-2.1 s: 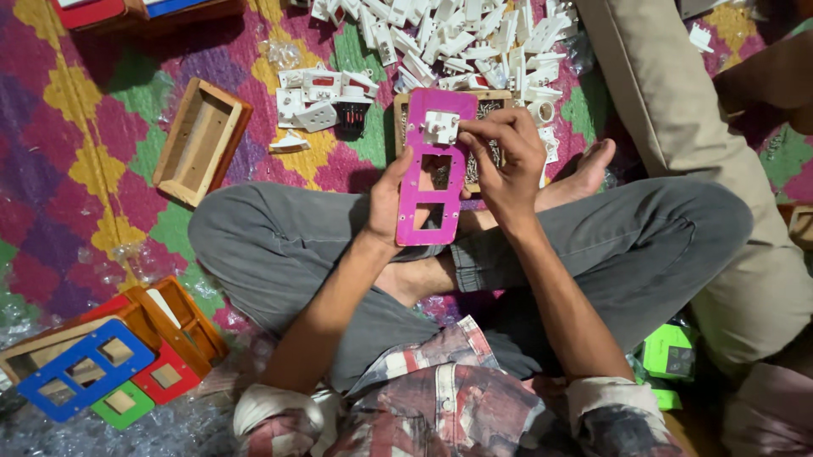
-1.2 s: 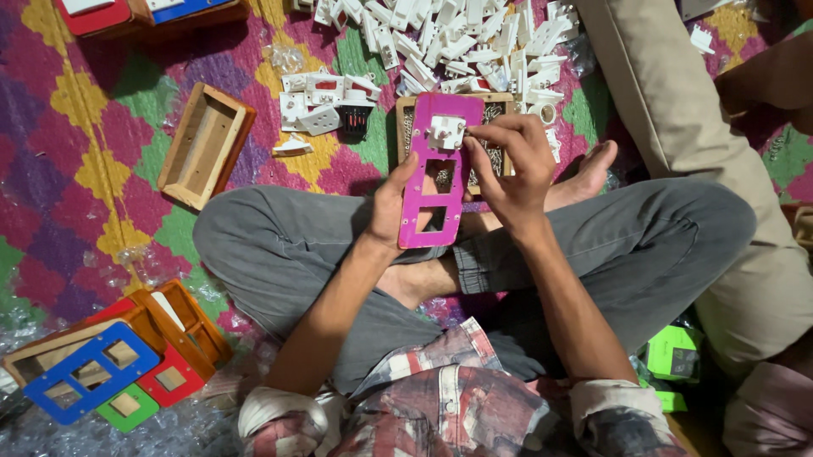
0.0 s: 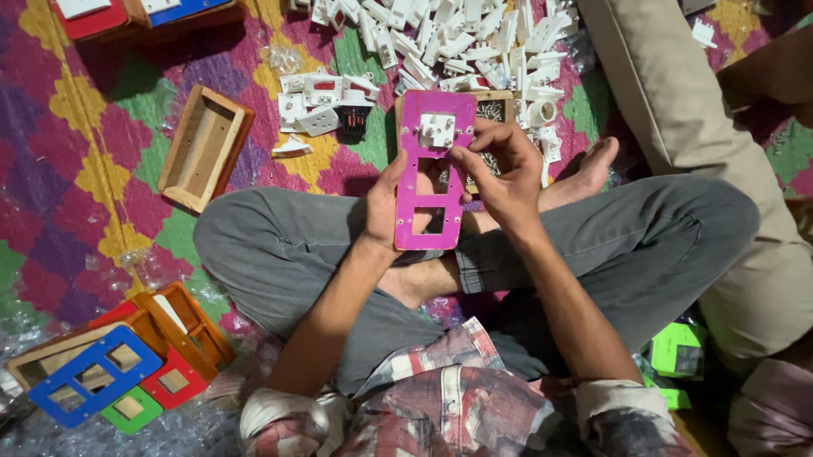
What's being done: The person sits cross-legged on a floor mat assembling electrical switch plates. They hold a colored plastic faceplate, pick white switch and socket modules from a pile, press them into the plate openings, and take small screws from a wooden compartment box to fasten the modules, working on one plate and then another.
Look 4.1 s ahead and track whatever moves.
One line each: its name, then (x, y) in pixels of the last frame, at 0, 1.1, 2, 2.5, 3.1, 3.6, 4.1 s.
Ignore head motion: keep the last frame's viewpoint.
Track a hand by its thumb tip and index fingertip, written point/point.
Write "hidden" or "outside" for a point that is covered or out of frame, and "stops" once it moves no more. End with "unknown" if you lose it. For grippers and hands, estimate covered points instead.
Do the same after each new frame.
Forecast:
pink plastic faceplate with socket: (433, 170) (420, 176) (419, 174) (419, 173) (420, 171) (413, 142) (471, 161)
left hand: (398, 152)/(447, 142) (383, 156)/(433, 142) (383, 155)/(435, 145) (383, 154)/(434, 143) (385, 152)/(433, 139) (357, 154)/(372, 111) (372, 160)/(423, 139)
right hand: (458, 151)/(473, 141) (446, 158)/(462, 146) (446, 157)/(462, 145) (445, 159)/(453, 136) (445, 157)/(454, 133) (412, 216)/(433, 142) (515, 145)/(525, 108)

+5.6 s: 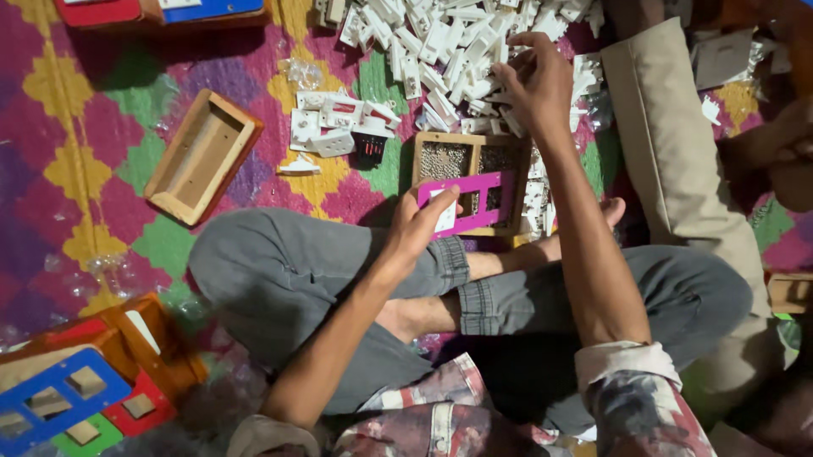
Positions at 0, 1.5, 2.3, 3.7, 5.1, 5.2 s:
pink plastic faceplate with socket: (465, 203) (485, 208) (467, 206) (465, 207) (486, 225) (486, 225)
white switch module: hidden (492, 222) (458, 211) (454, 214) (478, 233) (479, 233)
left hand: (455, 190)/(457, 198) (469, 222)/(462, 209) (461, 220)/(437, 207) (458, 225)/(433, 211) (475, 245)/(454, 229) (476, 246)/(456, 231)
right hand: (497, 68)/(512, 45) (498, 229)/(509, 222) (559, 195)/(563, 195) (502, 228)/(508, 214) (490, 239)/(497, 228) (491, 239)/(499, 229)

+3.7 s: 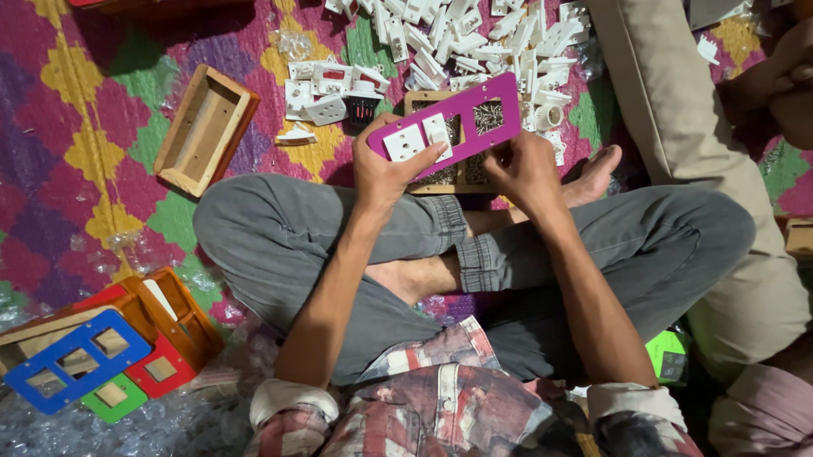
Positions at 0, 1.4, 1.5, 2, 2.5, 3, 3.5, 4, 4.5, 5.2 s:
pink plastic faceplate with socket: (447, 128) (468, 142) (467, 142) (468, 141) (464, 153) (464, 154) stops
white switch module: (437, 136) (460, 151) stops
left hand: (441, 147)/(417, 136) (459, 165)/(437, 148) (459, 166)/(438, 150) (457, 163)/(441, 149) (459, 171)/(445, 156) (458, 173)/(443, 158) stops
right hand: (490, 158)/(495, 144) (473, 157)/(477, 142) (474, 157)/(479, 142) (473, 150)/(482, 143) (470, 163)/(483, 134) (468, 165)/(480, 136) stops

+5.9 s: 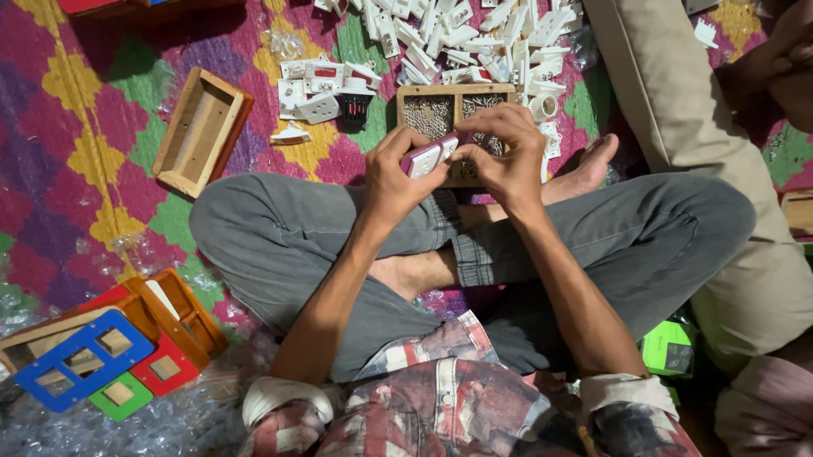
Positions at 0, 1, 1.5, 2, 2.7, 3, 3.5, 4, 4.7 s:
pink plastic faceplate with socket: (448, 145) (439, 133) (444, 127) (427, 125) (368, 95) (364, 97) (367, 98) (412, 118) (455, 129)
white switch module: (448, 149) (440, 138) (438, 137) (423, 131) (359, 107) (353, 109) (358, 112) (404, 124) (450, 137)
left hand: (444, 161)/(424, 148) (439, 149)/(413, 140) (433, 151)/(418, 141) (426, 142)/(400, 136) (365, 114)/(341, 108) (359, 117)/(335, 111) (365, 118)/(341, 115) (408, 133)/(380, 125) (449, 152)/(424, 138)
right hand: (457, 152)/(464, 125) (448, 139)/(457, 127) (445, 139)/(452, 128) (471, 127)/(472, 120) (493, 123)/(496, 115) (483, 120)/(489, 108) (483, 109)/(490, 106) (519, 96)/(528, 92) (468, 143)/(463, 131)

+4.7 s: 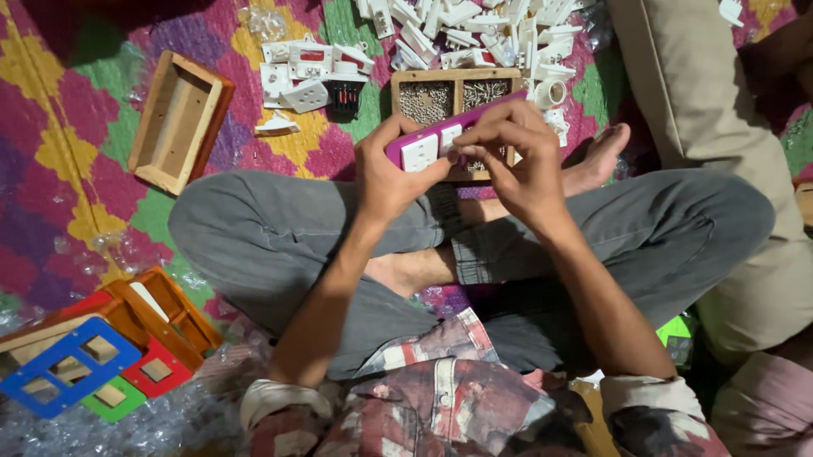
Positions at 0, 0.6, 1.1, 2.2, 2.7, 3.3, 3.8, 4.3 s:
pink plastic faceplate with socket: (455, 132) (448, 138) (446, 147) (449, 150) (445, 152) (449, 156) (446, 120) (476, 124)
white switch module: (450, 140) (451, 144) (454, 149) (453, 151) (449, 155) (453, 157) (431, 133) (447, 138)
left hand: (448, 156)/(421, 141) (447, 160)/(420, 142) (451, 164)/(425, 150) (450, 167)/(429, 150) (449, 167)/(423, 152) (454, 169)/(431, 154) (440, 147)/(363, 91) (465, 170)/(439, 117)
right hand: (469, 147)/(464, 135) (459, 156)/(459, 141) (464, 153)/(462, 143) (463, 154)/(470, 148) (464, 153)/(467, 148) (468, 153)/(475, 143) (517, 112)/(500, 115) (542, 118)/(517, 114)

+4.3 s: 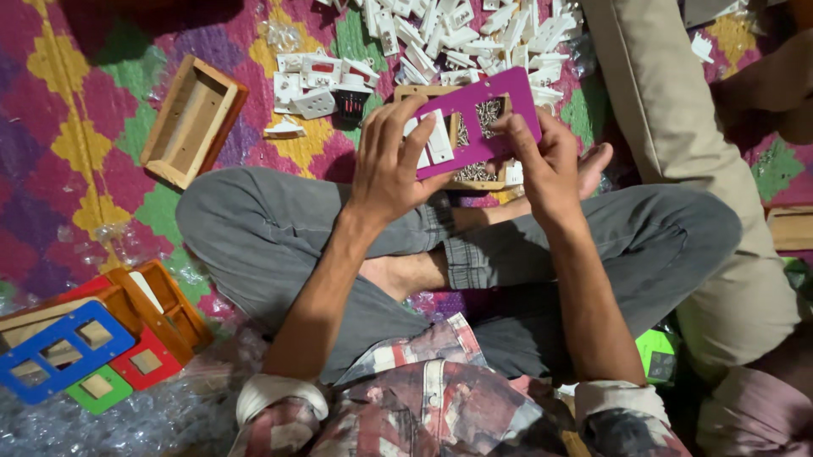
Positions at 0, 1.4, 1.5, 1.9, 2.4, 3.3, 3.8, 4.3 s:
pink plastic faceplate with socket: (464, 123) (359, 83) (374, 92) (401, 99) (407, 103) (399, 98) stops
white switch module: (437, 136) (365, 108) (379, 112) (404, 119) (407, 123) (400, 118) stops
left hand: (453, 168)/(430, 113) (333, 108)/(381, 92) (349, 109)/(396, 97) (372, 114)/(418, 109) (370, 117)/(416, 108) (359, 112)/(412, 106) stops
right hand: (523, 118)/(502, 116) (440, 130)/(450, 130) (446, 125)/(454, 123) (436, 127)/(436, 115) (433, 131)/(430, 116) (427, 139)/(438, 118) (420, 135)/(440, 126) (425, 146)/(433, 126)

